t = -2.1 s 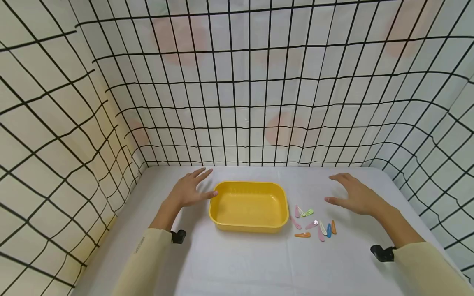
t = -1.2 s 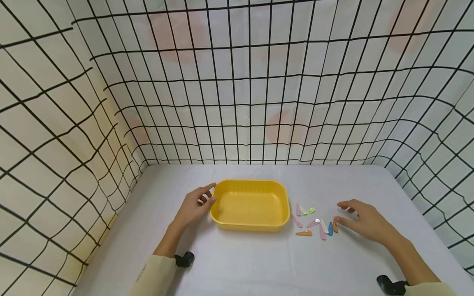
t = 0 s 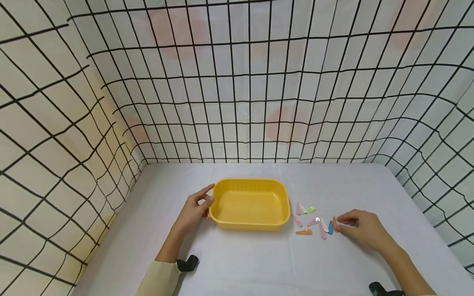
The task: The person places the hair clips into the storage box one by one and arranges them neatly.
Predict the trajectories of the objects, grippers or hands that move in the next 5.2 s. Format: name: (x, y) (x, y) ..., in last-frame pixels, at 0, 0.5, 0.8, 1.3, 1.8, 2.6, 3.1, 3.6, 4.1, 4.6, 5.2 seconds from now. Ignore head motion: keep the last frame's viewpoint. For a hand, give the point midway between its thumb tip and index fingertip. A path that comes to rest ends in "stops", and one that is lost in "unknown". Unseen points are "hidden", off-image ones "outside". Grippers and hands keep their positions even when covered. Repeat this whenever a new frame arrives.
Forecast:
orange hair clip: (335, 224) (333, 222) (332, 220) (331, 220) (332, 214) (317, 199) (299, 191) (277, 189) (259, 189) (245, 193) (232, 196)
right hand: (339, 223) (337, 223) (336, 222) (336, 223) (336, 217) (320, 197) (303, 191) (281, 189) (262, 188) (247, 192) (235, 194)

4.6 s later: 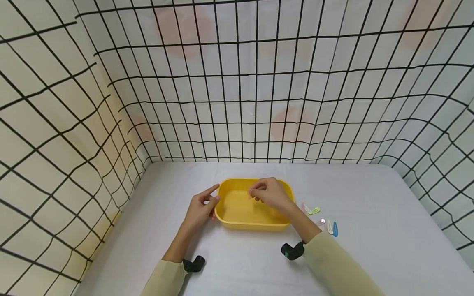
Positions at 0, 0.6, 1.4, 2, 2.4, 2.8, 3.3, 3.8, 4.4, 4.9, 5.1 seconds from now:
orange hair clip: (250, 193) (236, 196) (229, 205) stops
right hand: (252, 192) (240, 194) (233, 205) (232, 205) (233, 203) (242, 197) (258, 193) (280, 191) (316, 198) (337, 215) (339, 221)

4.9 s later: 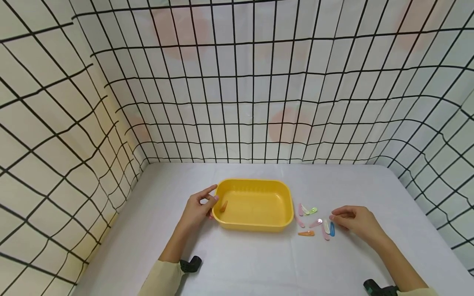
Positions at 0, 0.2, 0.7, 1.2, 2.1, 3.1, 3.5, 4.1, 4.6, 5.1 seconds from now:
blue hair clip: (332, 229) (332, 229) (332, 229) (332, 229) (330, 228) (327, 211) (319, 201) (300, 192) (275, 189) (257, 190)
right hand: (333, 215) (336, 221) (336, 227) (335, 228) (335, 228) (330, 210) (322, 201) (303, 191) (280, 189) (261, 190)

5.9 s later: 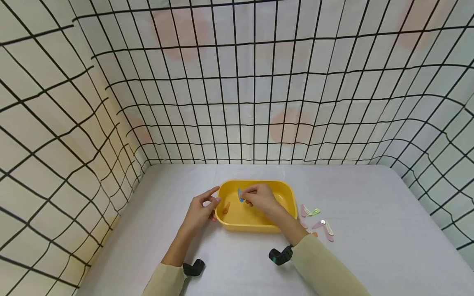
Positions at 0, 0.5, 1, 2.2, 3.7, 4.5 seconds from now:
blue hair clip: (240, 195) (236, 198) (233, 206) stops
right hand: (244, 195) (240, 198) (237, 206) (237, 205) (288, 192) (319, 207)

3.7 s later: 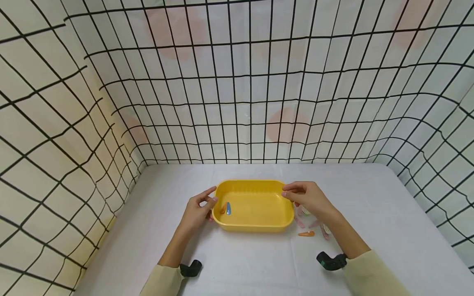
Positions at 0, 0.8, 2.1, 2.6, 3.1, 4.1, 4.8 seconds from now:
light green hair clip: hidden (310, 212) (309, 212) (312, 210) (313, 208) (307, 193) (284, 186)
right hand: (285, 191) (316, 206) (315, 210) (317, 210) (318, 207) (311, 192) (289, 186)

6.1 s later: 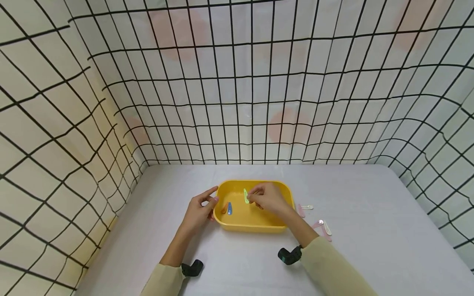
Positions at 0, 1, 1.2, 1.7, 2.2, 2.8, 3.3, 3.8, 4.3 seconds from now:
light green hair clip: (246, 196) (235, 206) stops
right hand: (251, 197) (240, 206) (240, 207) (239, 209) (241, 207) (256, 202) (268, 197) (290, 192) (308, 198)

